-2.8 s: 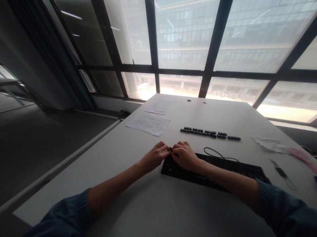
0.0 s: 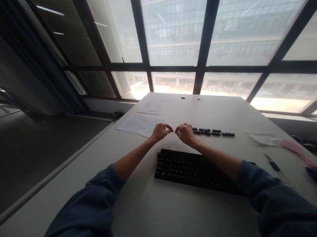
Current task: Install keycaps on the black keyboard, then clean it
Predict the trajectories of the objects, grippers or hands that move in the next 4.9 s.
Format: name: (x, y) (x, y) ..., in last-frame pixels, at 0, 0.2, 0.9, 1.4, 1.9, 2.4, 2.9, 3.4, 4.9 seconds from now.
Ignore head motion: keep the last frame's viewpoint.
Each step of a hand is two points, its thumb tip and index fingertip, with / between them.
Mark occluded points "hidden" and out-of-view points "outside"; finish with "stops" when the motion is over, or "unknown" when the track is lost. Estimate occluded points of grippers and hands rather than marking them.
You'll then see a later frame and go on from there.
black keycap: (172, 131) (169, 146) (170, 153) (170, 155) hidden hidden hidden hidden hidden
black keycap: (175, 132) (175, 147) (173, 154) (173, 155) hidden hidden hidden hidden hidden
black keycap: hidden (181, 131) (181, 131) (181, 131) (181, 131) (181, 130) (178, 136) (178, 155) hidden
black keycap: hidden (183, 131) (183, 131) (183, 131) (183, 131) (184, 130) (182, 137) (182, 155) hidden
left hand: (172, 130)/(172, 129) (170, 145)/(170, 144) (170, 155)/(172, 158) (171, 159)/(171, 161) (171, 144)/(172, 144) (181, 131)/(183, 130) (178, 137)/(178, 136) (177, 155)/(179, 155) (181, 138)/(181, 138)
right hand: (176, 132)/(176, 133) (175, 146)/(175, 146) (174, 156)/(174, 158) (173, 158)/(175, 161) (181, 145)/(179, 145) (184, 130)/(184, 132) (183, 136)/(182, 137) (183, 155)/(182, 156) (190, 144)/(189, 144)

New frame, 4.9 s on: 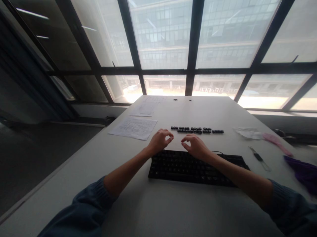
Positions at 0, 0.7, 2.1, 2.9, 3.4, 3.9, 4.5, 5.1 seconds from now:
black keycap: (178, 131) (178, 131) (179, 155) (179, 156) hidden hidden hidden hidden
black keycap: (181, 131) (181, 131) (182, 155) (182, 156) hidden hidden hidden hidden
black keycap: hidden hidden (184, 131) (184, 131) (184, 131) (184, 131) (187, 153) (187, 155)
black keycap: hidden hidden (187, 131) (187, 131) (187, 131) (187, 131) (190, 154) (190, 155)
left hand: (173, 138)/(174, 138) (179, 131)/(179, 133) (178, 157)/(180, 158) (179, 159)/(179, 161) (183, 130)/(184, 129) (183, 132)/(184, 132) (185, 155)/(186, 155) (185, 158)/(187, 159)
right hand: (182, 143)/(181, 143) (181, 130)/(181, 134) (184, 157)/(182, 158) (182, 161)/(182, 161) (188, 130)/(187, 131) (187, 132)/(186, 135) (189, 156)/(189, 157) (190, 157)/(189, 160)

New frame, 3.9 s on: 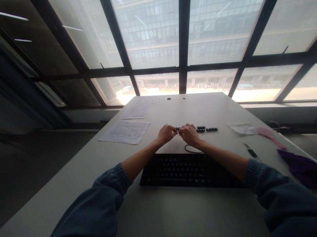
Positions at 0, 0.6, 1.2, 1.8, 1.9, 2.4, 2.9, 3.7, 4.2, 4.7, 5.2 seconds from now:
black keycap: (176, 132) (178, 157) (179, 159) (179, 159) (179, 159) hidden hidden hidden hidden hidden hidden
black keycap: (179, 132) (183, 157) (183, 159) (183, 159) (182, 159) hidden hidden hidden hidden hidden hidden
black keycap: hidden (183, 132) (183, 132) (183, 132) (183, 132) (183, 132) (183, 131) (188, 158) (189, 158) (189, 159) hidden
black keycap: hidden (186, 132) (186, 132) (186, 132) (186, 132) (186, 132) (186, 131) (192, 158) (192, 158) (192, 159) hidden
left hand: (177, 133)/(177, 133) (179, 158)/(180, 158) (179, 161)/(181, 162) (181, 163)/(180, 167) (180, 162)/(181, 165) (182, 131)/(183, 131) (183, 131)/(184, 132) (187, 158)/(189, 158) (188, 161)/(189, 164) (189, 161)/(188, 166) (187, 131)/(187, 130)
right hand: (181, 133)/(180, 135) (183, 158)/(183, 160) (184, 159)/(183, 162) (184, 162)/(185, 166) (183, 161)/(184, 165) (187, 131)/(186, 132) (186, 132)/(186, 134) (194, 158)/(192, 159) (195, 160)/(193, 164) (193, 161)/(193, 164) (197, 134)/(195, 134)

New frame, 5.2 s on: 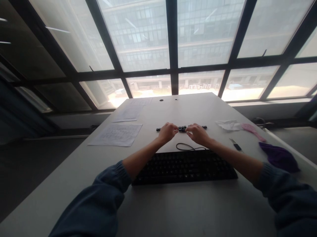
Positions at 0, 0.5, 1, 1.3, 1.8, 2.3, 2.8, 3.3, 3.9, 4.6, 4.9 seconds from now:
black keycap: (180, 131) (180, 130) (185, 142) (188, 153) (187, 155) (188, 155) (188, 156) hidden hidden hidden hidden
black keycap: (183, 131) (183, 130) (191, 146) (192, 153) (190, 154) (191, 154) (191, 156) hidden hidden hidden hidden
black keycap: hidden hidden (189, 129) (189, 129) (189, 129) (189, 129) (189, 129) (189, 129) (189, 129) (195, 138) (199, 153)
black keycap: hidden hidden (192, 129) (192, 129) (192, 129) (192, 129) (192, 129) (192, 129) (192, 129) (202, 142) (203, 152)
left hand: (178, 131)/(178, 130) (181, 130)/(181, 132) (185, 143)/(185, 143) (186, 154)/(187, 155) (185, 157)/(187, 158) (186, 157)/(187, 159) (188, 160)/(187, 163) (187, 132)/(188, 130) (189, 129)/(189, 131) (195, 139)/(195, 138) (199, 155)/(200, 154)
right hand: (187, 133)/(185, 133) (184, 130)/(183, 132) (194, 147)/(193, 148) (195, 155)/(192, 156) (193, 155)/(191, 157) (193, 157)/(191, 159) (193, 159)/(195, 162) (197, 130)/(195, 130) (191, 129)/(190, 131) (203, 144)/(202, 143) (204, 154)/(203, 154)

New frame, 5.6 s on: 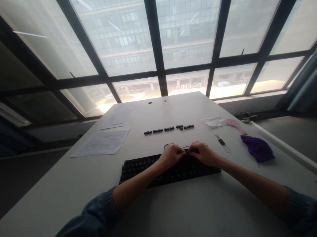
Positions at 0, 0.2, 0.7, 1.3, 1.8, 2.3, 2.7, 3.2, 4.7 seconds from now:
black keycap: (181, 129) (181, 129) (181, 129) (181, 129) (182, 128) (182, 128) (189, 141) (194, 152) (194, 151)
black keycap: (185, 128) (185, 128) (185, 128) (185, 128) (185, 128) (185, 127) (190, 135) (199, 150) (197, 149)
left hand: (186, 154)/(187, 156) (186, 155)/(187, 156) (187, 158)/(187, 159) (188, 162)/(187, 158) (181, 132)/(182, 130) (181, 129)/(182, 131) (190, 141)/(190, 142) (192, 154)/(194, 153) (195, 155)/(195, 158)
right hand: (191, 153)/(189, 154) (191, 154)/(189, 154) (190, 154)/(188, 156) (191, 156)/(193, 161) (190, 129)/(188, 129) (186, 127)/(185, 130) (191, 135)/(190, 136) (201, 151)/(198, 152) (200, 151)/(197, 154)

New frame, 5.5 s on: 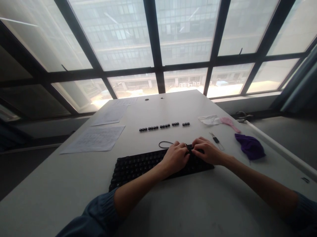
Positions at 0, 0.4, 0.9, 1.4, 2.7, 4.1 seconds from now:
black keycap: (184, 124) (184, 124) (184, 125) (196, 145) (199, 146) (199, 147)
black keycap: (188, 124) (188, 124) (187, 124) (201, 144) (202, 145) (202, 146)
left hand: (189, 155)/(189, 155) (182, 124)/(182, 123) (184, 125)/(184, 125) (195, 146)/(195, 146) (198, 150)/(199, 149) (199, 149)/(201, 150)
right hand: (193, 152)/(195, 155) (189, 123)/(187, 123) (188, 124)/(186, 126) (200, 146)/(201, 146) (201, 148)/(201, 152) (203, 148)/(202, 151)

